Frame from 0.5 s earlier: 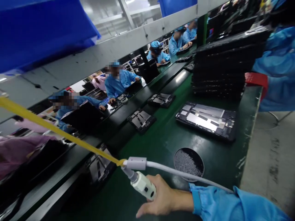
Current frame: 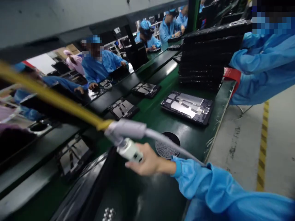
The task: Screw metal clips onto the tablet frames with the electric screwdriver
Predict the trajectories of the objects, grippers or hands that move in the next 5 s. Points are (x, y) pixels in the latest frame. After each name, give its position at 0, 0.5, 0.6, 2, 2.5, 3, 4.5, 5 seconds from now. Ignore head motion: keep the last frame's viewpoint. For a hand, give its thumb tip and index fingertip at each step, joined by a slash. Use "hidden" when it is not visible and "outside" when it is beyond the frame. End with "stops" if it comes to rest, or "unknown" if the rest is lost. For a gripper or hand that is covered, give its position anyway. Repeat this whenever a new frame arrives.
white electric screwdriver: (130, 151) (167, 119) (165, 120) (105, 163) (98, 171) (99, 178) (155, 128) (154, 129)
strip of metal clips: (109, 214) (109, 214) (109, 214) (109, 214) (109, 214) (109, 214) outside outside
right hand: (126, 166)/(130, 158) (152, 135)/(156, 128) (150, 136)/(152, 128) (85, 202)/(89, 179) (86, 205)/(86, 192) (86, 212)/(88, 201) (144, 145)/(148, 140) (144, 145)/(146, 139)

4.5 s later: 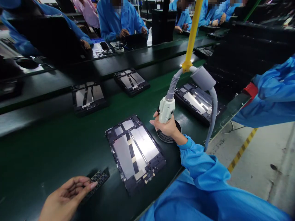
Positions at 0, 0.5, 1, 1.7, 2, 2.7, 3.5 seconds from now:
white electric screwdriver: (166, 109) (166, 110) (114, 118) (97, 123) (98, 123) (96, 129) hidden
strip of metal clips: (94, 183) (95, 178) (88, 184) (76, 193) stops
black tablet frame with silver panels: (135, 152) (135, 152) (135, 152) (135, 152) (135, 152) (134, 154) (92, 160)
left hand: (96, 182)/(88, 183) (94, 178)/(94, 178) (103, 171)/(106, 162) (89, 178)/(93, 175) (90, 176)/(93, 170) (119, 192)/(131, 178) (74, 203)/(62, 192)
right hand: (150, 121)/(154, 117) (150, 121)/(154, 116) (89, 146)/(93, 132) (75, 148)/(79, 136) (78, 147)/(80, 135) (73, 151)/(78, 140) unknown

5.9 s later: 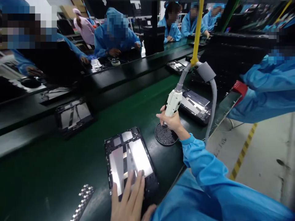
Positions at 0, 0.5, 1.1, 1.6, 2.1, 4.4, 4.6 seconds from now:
white electric screwdriver: (173, 103) (165, 104) (172, 102) (142, 115) (101, 136) (163, 106) (163, 105)
black tablet frame with silver panels: (130, 165) (135, 155) (138, 157) stops
left hand: (152, 196)/(150, 176) (150, 174)/(159, 164) (109, 176)/(106, 176) (116, 158)/(116, 160) (117, 158)/(111, 158) unknown
right hand: (155, 114)/(160, 110) (152, 114)/(156, 110) (153, 114)/(156, 107) (116, 141)/(119, 124) (82, 164)/(82, 149) (149, 117)/(153, 113) (149, 116)/(153, 113)

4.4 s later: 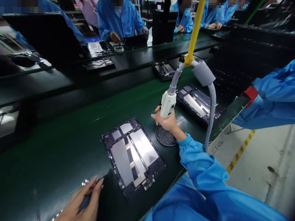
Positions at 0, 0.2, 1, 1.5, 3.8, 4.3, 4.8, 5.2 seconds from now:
white electric screwdriver: (168, 104) (169, 103) (92, 128) (92, 129) (120, 135) (111, 130) (184, 106) (175, 104)
black tablet frame with silver panels: (8, 123) (8, 123) (8, 123) (8, 123) hidden hidden (129, 160) (133, 154)
right hand: (152, 115)/(156, 111) (151, 114)/(156, 111) (67, 161)/(69, 148) (67, 158)/(69, 142) (105, 140)/(112, 140) (108, 144)/(118, 138) (164, 116)/(169, 112) (160, 113)/(162, 107)

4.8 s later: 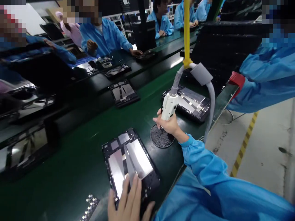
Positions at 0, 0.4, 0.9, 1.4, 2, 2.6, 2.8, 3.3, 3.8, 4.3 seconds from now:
white electric screwdriver: (170, 106) (162, 106) (160, 108) (148, 114) (94, 143) (96, 147) (97, 153) (128, 119) (160, 108) (156, 112)
strip of metal clips: (89, 207) (89, 207) (89, 207) (89, 207) (89, 207) (89, 207) (89, 207) (91, 203) (101, 194) hidden
black tablet frame with silver panels: (130, 166) (132, 159) stops
left hand: (148, 193)/(144, 174) (159, 170)/(158, 156) (112, 178)/(113, 172) (113, 165)/(114, 167) (115, 162)/(111, 163) (114, 164)/(112, 161) (93, 177)/(95, 174) (98, 198)/(93, 197) (102, 189)/(100, 191) (104, 194)/(106, 185)
right hand: (153, 119)/(157, 114) (149, 117)/(152, 111) (149, 118)/(151, 112) (123, 137)/(127, 120) (80, 170)/(81, 162) (81, 176)/(84, 168) (83, 177)/(82, 168) (107, 146)/(113, 135) (145, 123)/(149, 118) (143, 125)/(146, 120)

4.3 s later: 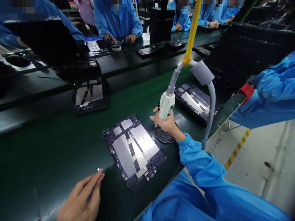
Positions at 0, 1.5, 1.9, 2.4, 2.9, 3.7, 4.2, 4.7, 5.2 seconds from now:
white electric screwdriver: (166, 106) (101, 121) (101, 127) (131, 118) (132, 138) (132, 132) (157, 109) (173, 97) (167, 99)
black tablet frame with silver panels: (134, 150) (134, 150) (134, 150) (121, 157) (65, 100) stops
black tablet frame with silver panels: (90, 95) (90, 95) (90, 95) (90, 95) (90, 95) outside (92, 174) (130, 153) (135, 147)
left hand: (101, 180)/(103, 171) (107, 176)/(111, 171) (105, 183)/(112, 175) (142, 178)/(143, 168) (75, 120)/(79, 114) outside (76, 209)/(78, 184) (159, 179)/(155, 160) (162, 164)/(166, 154)
right hand: (150, 117)/(154, 112) (84, 146)/(89, 144) (84, 150)/(85, 141) (95, 141)/(96, 133) (120, 148)/(118, 142) (120, 145)/(119, 138) (134, 128)/(137, 110) (154, 109)/(159, 104) (152, 109)/(155, 104)

